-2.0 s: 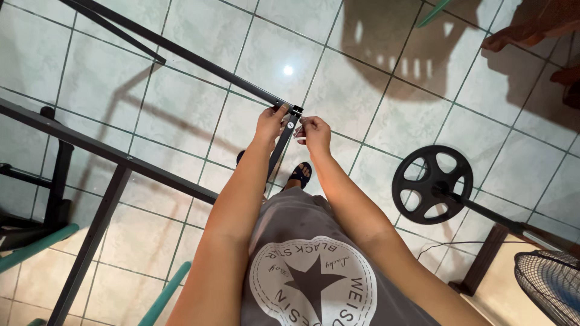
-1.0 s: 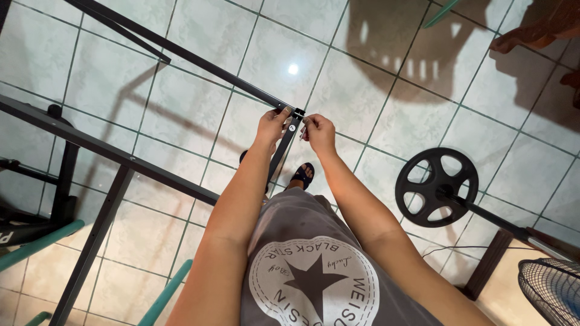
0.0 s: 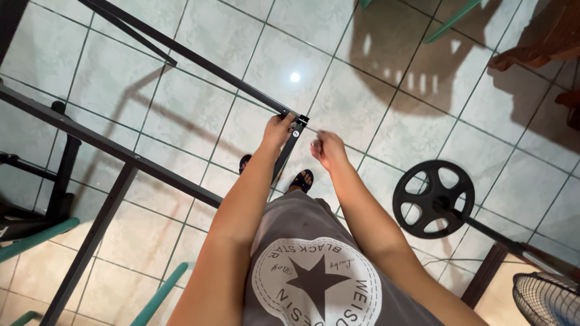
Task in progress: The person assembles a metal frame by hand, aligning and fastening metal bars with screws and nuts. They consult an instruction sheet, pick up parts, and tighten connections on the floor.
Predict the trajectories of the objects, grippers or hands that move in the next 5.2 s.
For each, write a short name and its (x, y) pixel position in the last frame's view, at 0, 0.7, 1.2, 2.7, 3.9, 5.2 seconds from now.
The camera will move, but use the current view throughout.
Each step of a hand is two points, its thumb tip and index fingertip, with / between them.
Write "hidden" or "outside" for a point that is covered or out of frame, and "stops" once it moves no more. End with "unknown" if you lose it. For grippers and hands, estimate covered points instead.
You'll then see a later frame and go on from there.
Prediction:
black metal frame: (132, 160) (135, 162) (135, 162) (135, 152) (138, 151) (90, 194)
long silver screw: (311, 129) (296, 141) hidden hidden hidden hidden
left hand: (292, 114)/(294, 120) (221, 200)/(215, 187) (122, 280)/(125, 271) (62, 301)/(75, 292) (85, 287)/(94, 281) (55, 317)/(73, 301)
right hand: (319, 132)/(318, 135) (295, 142)/(292, 142) (172, 228)/(166, 224) (176, 165)/(188, 161) (194, 154)/(207, 152) (170, 176)/(185, 166)

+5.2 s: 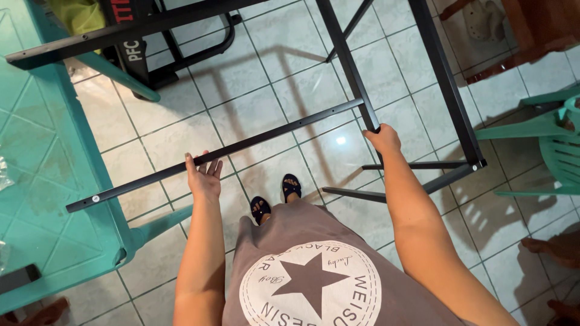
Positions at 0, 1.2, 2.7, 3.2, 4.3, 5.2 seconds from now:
black metal frame: (362, 101) (106, 225) stops
long silver screw: hidden hidden hidden (42, 283) (108, 297) (382, 248)
left hand: (188, 156)/(197, 156) (245, 251)/(248, 247) outside outside (101, 297)/(111, 290) (381, 248)/(381, 247)
right hand: (364, 134)/(375, 136) (362, 280)/(362, 280) outside (34, 286)/(36, 279) (110, 303)/(114, 295) (396, 268)/(398, 264)

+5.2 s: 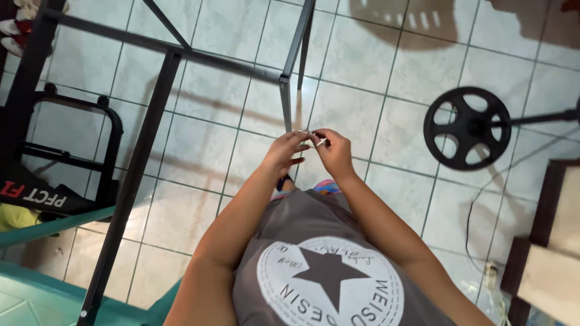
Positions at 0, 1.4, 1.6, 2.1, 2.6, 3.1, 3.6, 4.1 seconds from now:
black metal frame: (175, 53) (182, 28) (182, 27) (182, 27) (181, 28) (180, 29) (179, 33) (178, 34)
small silver Allen key: (321, 142) (298, 98) (298, 97) (291, 94) (291, 93) (291, 97) (295, 91) (290, 94)
long silver screw: (303, 134) hidden hidden hidden (290, 102) (288, 102) hidden hidden
left hand: (300, 135)/(304, 135) (272, 84)/(273, 92) stops
right hand: (314, 137)/(315, 133) (292, 92)/(292, 93) (292, 93)/(291, 95) (294, 85)/(290, 101) (293, 87)/(291, 94) (291, 92)/(292, 95) (292, 89)/(292, 92) (291, 87)/(292, 97)

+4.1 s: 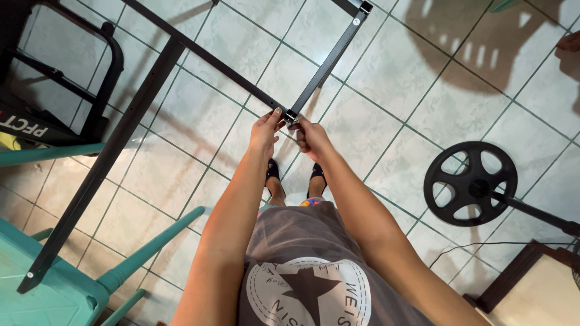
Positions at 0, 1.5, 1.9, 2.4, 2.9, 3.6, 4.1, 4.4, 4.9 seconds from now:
left hand: (279, 110)/(280, 112) (279, 110)/(280, 113) (271, 106)/(273, 110) (273, 107)/(274, 111) (303, 132)/(303, 129) (285, 126)/(283, 125) (290, 132)/(294, 129) (279, 134)/(276, 117) (283, 138)/(283, 119)
right hand: (298, 117)/(296, 128) (303, 128)/(300, 128) (300, 124)/(298, 125) (303, 120)/(301, 124) (305, 121)/(304, 123) (303, 117)/(302, 127) (304, 124)/(301, 122) (301, 129)/(300, 123) (303, 123)/(300, 124)

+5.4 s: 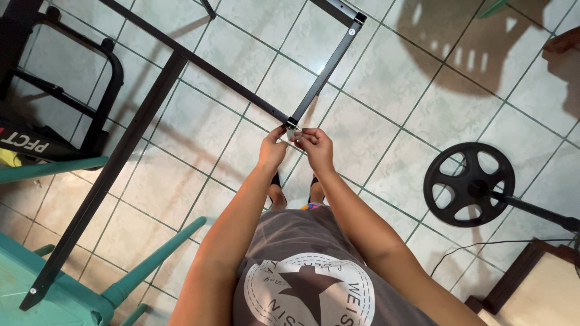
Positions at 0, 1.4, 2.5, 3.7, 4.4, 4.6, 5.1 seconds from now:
right hand: (303, 135)/(303, 130) (299, 134)/(294, 135) (305, 122)/(305, 121) (299, 132)/(297, 134) (298, 132)/(296, 134) (299, 133)/(298, 134) (303, 129)/(299, 129)

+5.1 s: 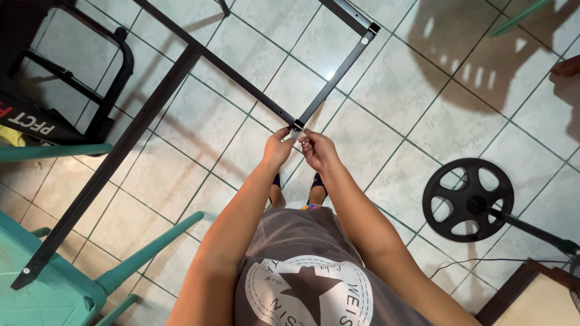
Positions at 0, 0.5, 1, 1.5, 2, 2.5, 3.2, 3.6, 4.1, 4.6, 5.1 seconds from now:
small silver Allen key: (304, 136) (307, 133) (307, 132) (307, 132) (306, 132) (304, 135) (311, 126) (307, 132) (306, 135) (307, 135) (301, 134)
left hand: (293, 137)/(290, 128) (308, 138)/(301, 148) (308, 131)/(302, 141) (294, 133)/(284, 123) (289, 116)/(289, 120) stops
right hand: (309, 132)/(305, 132) (309, 131)/(310, 133) (313, 130)/(310, 136) (310, 125)/(310, 127) (309, 137)/(309, 131) (310, 134)/(308, 131) (310, 124)/(319, 122) (308, 136)/(310, 125) (305, 135)/(306, 130) (308, 134)/(307, 134) (304, 144)/(304, 131)

